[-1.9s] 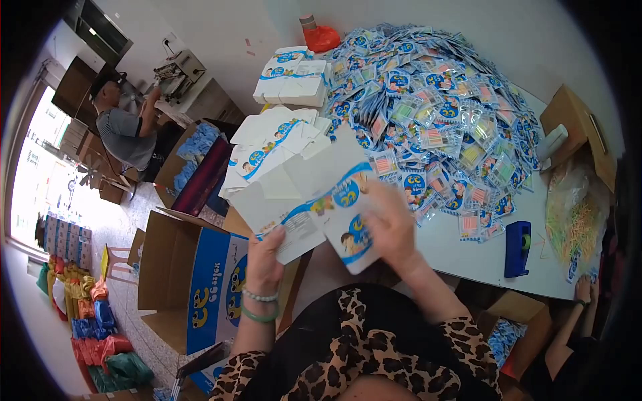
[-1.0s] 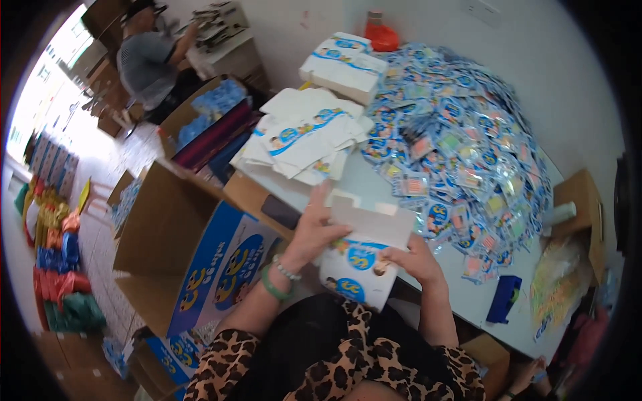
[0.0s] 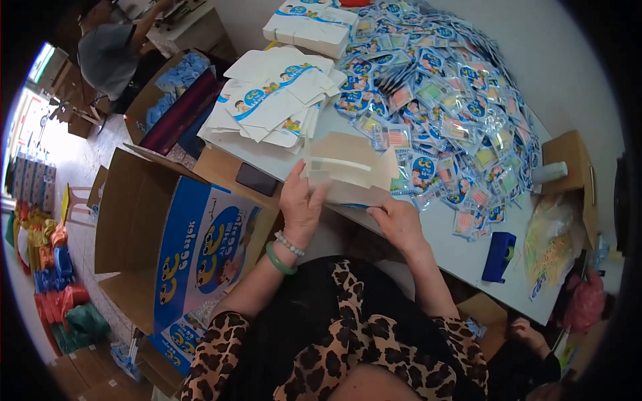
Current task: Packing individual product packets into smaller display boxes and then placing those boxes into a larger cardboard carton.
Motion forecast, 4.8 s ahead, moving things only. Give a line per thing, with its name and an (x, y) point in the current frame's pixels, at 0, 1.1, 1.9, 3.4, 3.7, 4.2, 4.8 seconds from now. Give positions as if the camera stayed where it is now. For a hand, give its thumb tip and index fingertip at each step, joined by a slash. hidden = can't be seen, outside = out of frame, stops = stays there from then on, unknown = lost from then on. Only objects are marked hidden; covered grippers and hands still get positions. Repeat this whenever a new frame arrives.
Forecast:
white and blue display box: (347, 175) (366, 169) (359, 182) (354, 193) (352, 199) (323, 187) (317, 147)
left hand: (325, 184)/(321, 172) (350, 200)/(346, 172) (338, 206)/(347, 190) (334, 172)/(328, 161) (323, 179)/(323, 168) (293, 211)/(293, 187) (327, 194)/(320, 198)
right hand: (374, 209)/(376, 202) (388, 188)/(389, 181) (428, 188)/(432, 172) (372, 191)/(373, 163) (391, 206)/(394, 197) (352, 211)/(351, 188) (387, 179)/(389, 166)

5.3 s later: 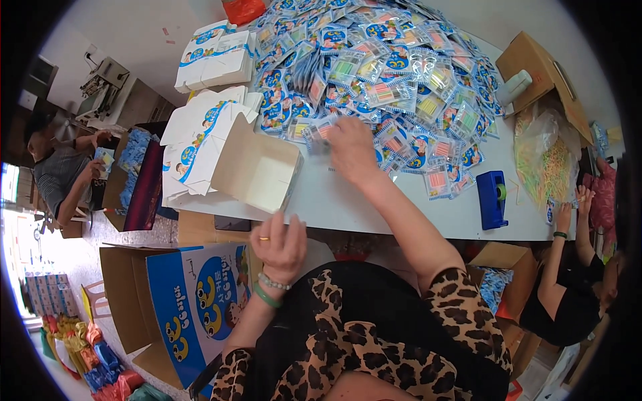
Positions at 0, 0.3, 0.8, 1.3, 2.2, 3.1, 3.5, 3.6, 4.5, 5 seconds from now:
stack of blue and clear packets: hidden hidden (321, 202) (326, 204) (323, 205) (323, 205) (334, 200) (326, 202) stops
packet of yellow sticks: (300, 130) (300, 130) (300, 130) (300, 130) (307, 130) (365, 173) (347, 194) (335, 198) (329, 203) (331, 204)
packet of pink sticks: hidden hidden hidden hidden hidden (347, 154) (347, 154) (347, 154) (347, 154) (363, 170)
left hand: (299, 225)/(293, 214) (324, 225)/(321, 214) (324, 197)/(322, 184) (324, 198)/(323, 184) (319, 198)/(319, 187) (323, 198)/(322, 188) (325, 193)/(332, 181) (323, 193)/(329, 182) (323, 196)/(324, 187) (323, 199)/(324, 186)
right hand: (339, 144)/(335, 137) (340, 143)/(340, 138) (372, 169)/(382, 161) (339, 149)/(342, 134) (310, 136)/(321, 128) (375, 181)/(383, 167) (346, 197)/(353, 187) (336, 205)/(342, 192) (337, 188)/(353, 174) (373, 168)/(383, 144)

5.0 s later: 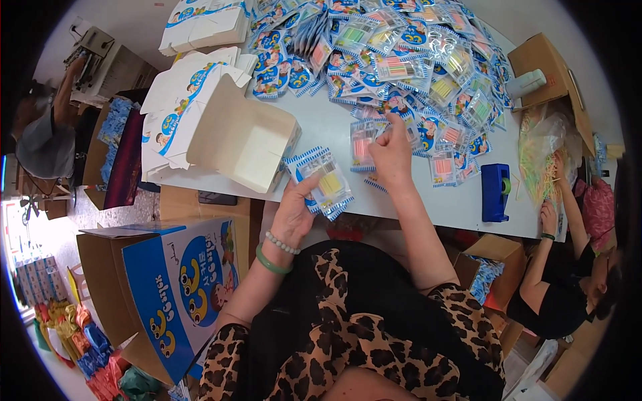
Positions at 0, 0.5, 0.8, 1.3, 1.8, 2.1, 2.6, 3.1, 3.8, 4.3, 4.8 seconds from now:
stack of blue and clear packets: (320, 182) (334, 179) (329, 176) (330, 172) (331, 185) (333, 186) (335, 185) (335, 185) (337, 185) (334, 184) (347, 179)
packet of pink sticks: (365, 146) (342, 178) hidden hidden hidden hidden hidden hidden hidden hidden hidden
packet of pink sticks: (398, 158) (398, 158) (398, 158) (398, 158) (386, 178) (389, 177) (362, 196) (375, 172) hidden hidden hidden
packet of pink sticks: (417, 126) (417, 126) (417, 126) (417, 126) (417, 126) (417, 126) (414, 137) (409, 138) (384, 177) hidden hidden
left hand: (319, 176)/(320, 161) (331, 172)/(336, 156) (339, 194)/(331, 162) (346, 193)/(332, 155) (327, 177)/(329, 165) (331, 179)/(332, 167) (332, 178)/(333, 167) (331, 176)/(332, 166) (338, 179)/(338, 166) (335, 180)/(333, 167) (343, 171)/(345, 163)
right hand: (376, 145)/(388, 120) (349, 181)/(355, 145) (340, 193)/(351, 147) (342, 184)/(345, 163) (381, 180)/(391, 164) (393, 185)/(406, 184) (389, 178)/(396, 175) (385, 168)/(393, 163) (369, 195)/(373, 160) (385, 181)/(390, 169) (356, 175)/(361, 171)

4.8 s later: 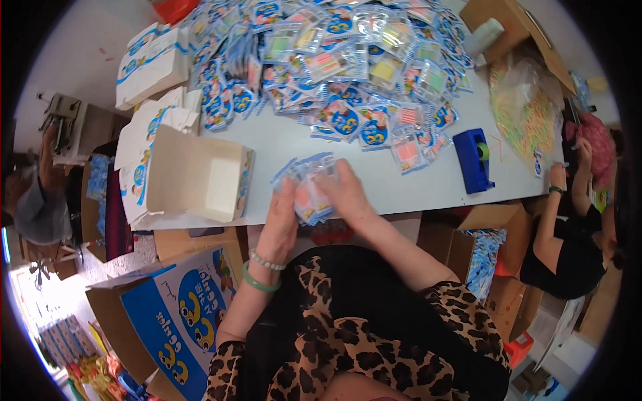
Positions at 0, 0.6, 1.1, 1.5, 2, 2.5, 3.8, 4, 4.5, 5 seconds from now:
stack of blue and clear packets: (307, 187) (302, 195) (288, 198) (294, 202) (301, 203) (305, 203) (297, 188) (302, 186) (306, 185) (302, 174)
small bunch of blue and clear packets: hidden hidden (372, 139) (373, 145) (359, 143) (369, 139) (315, 191) (315, 186) hidden hidden
left hand: (297, 182)/(301, 173) (296, 197)/(295, 178) (252, 200)/(276, 176) (269, 201)/(288, 184) (289, 205)/(296, 185) (294, 205)/(300, 184) (299, 181)/(295, 168) (300, 184)/(288, 165) (315, 213)/(292, 171) (315, 202)/(292, 163)
right hand: (315, 182)/(321, 176) (407, 155)/(418, 146) (373, 149)/(382, 139) (368, 161)/(369, 150) (364, 153)/(370, 121) (379, 136)/(366, 129) (318, 206)/(315, 175) (312, 202)/(316, 158) (322, 213)/(311, 152) (305, 207)/(311, 155)

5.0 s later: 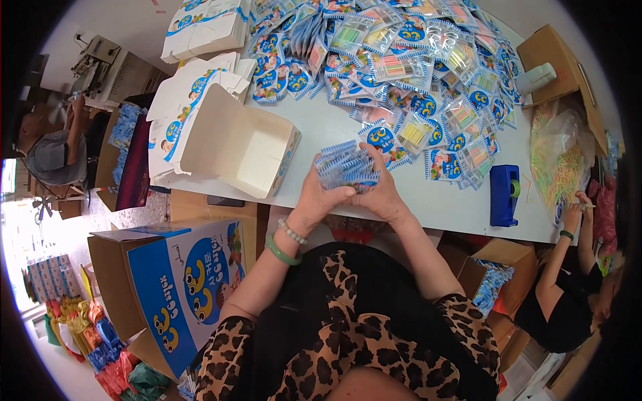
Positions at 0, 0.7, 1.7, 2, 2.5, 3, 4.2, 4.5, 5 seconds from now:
white and blue display box: (242, 145) (242, 145) (252, 158) (249, 154) (255, 152) (251, 154) (233, 163) (240, 161) (225, 164)
stack of blue and clear packets: (346, 167) (311, 185) (268, 167) (271, 165) (274, 169) (273, 168) (246, 166) (250, 171) (247, 167)
left hand: (354, 198)/(338, 154) (322, 204)/(313, 172) (271, 170)/(244, 158) (281, 169)/(247, 154) (286, 176)/(284, 158) (241, 168)/(238, 159) (281, 183)/(283, 163) (281, 179)/(284, 161) (279, 161)/(263, 153)
right hand: (341, 200)/(359, 151) (358, 189)/(333, 151) (301, 184)/(302, 165) (297, 183)/(299, 165) (302, 185)/(308, 163) (334, 192)/(334, 172) (387, 183)/(388, 170) (432, 177)/(446, 161) (383, 198)/(379, 184)

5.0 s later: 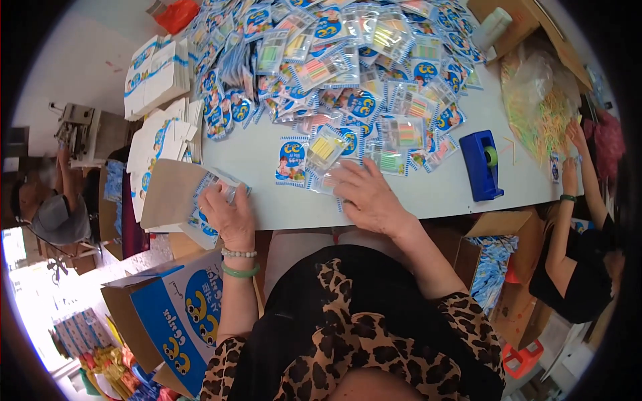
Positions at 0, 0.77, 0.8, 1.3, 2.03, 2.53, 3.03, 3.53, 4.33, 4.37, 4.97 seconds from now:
stack of blue and clear packets: (292, 161) (282, 166) (283, 169) (302, 177) (297, 189) (309, 196) (313, 189) (316, 192) (294, 193) (293, 194) (302, 200)
packet of yellow sticks: hidden hidden hidden (383, 192) (365, 187) (349, 224) (311, 193) (316, 196) hidden hidden hidden
packet of green sticks: hidden hidden hidden hidden hidden (380, 160) (380, 160) (376, 155) (296, 201) (295, 202) (302, 204)
blue printed packet: hidden hidden hidden hidden (338, 140) (338, 140) (338, 140) (338, 140) (338, 140) (338, 140) (343, 108)
left hand: (241, 188)/(224, 185) (292, 163)/(283, 158) (290, 164)/(284, 159) (295, 178)/(309, 166) (285, 178)/(297, 171) (299, 189)/(308, 178) (304, 183)/(311, 172) (309, 185)/(315, 171) (298, 185)/(304, 174) (297, 185)/(303, 175) (298, 188)/(306, 181)
right hand: (349, 201)/(340, 188) (366, 182)/(363, 173) (367, 181)/(364, 172) (328, 192)/(327, 183) (376, 201)/(378, 177) (369, 229)/(357, 213) (390, 158)/(396, 133) (389, 162)/(396, 149) (307, 195)/(312, 181) (309, 191)/(313, 176) (355, 119)/(363, 105)

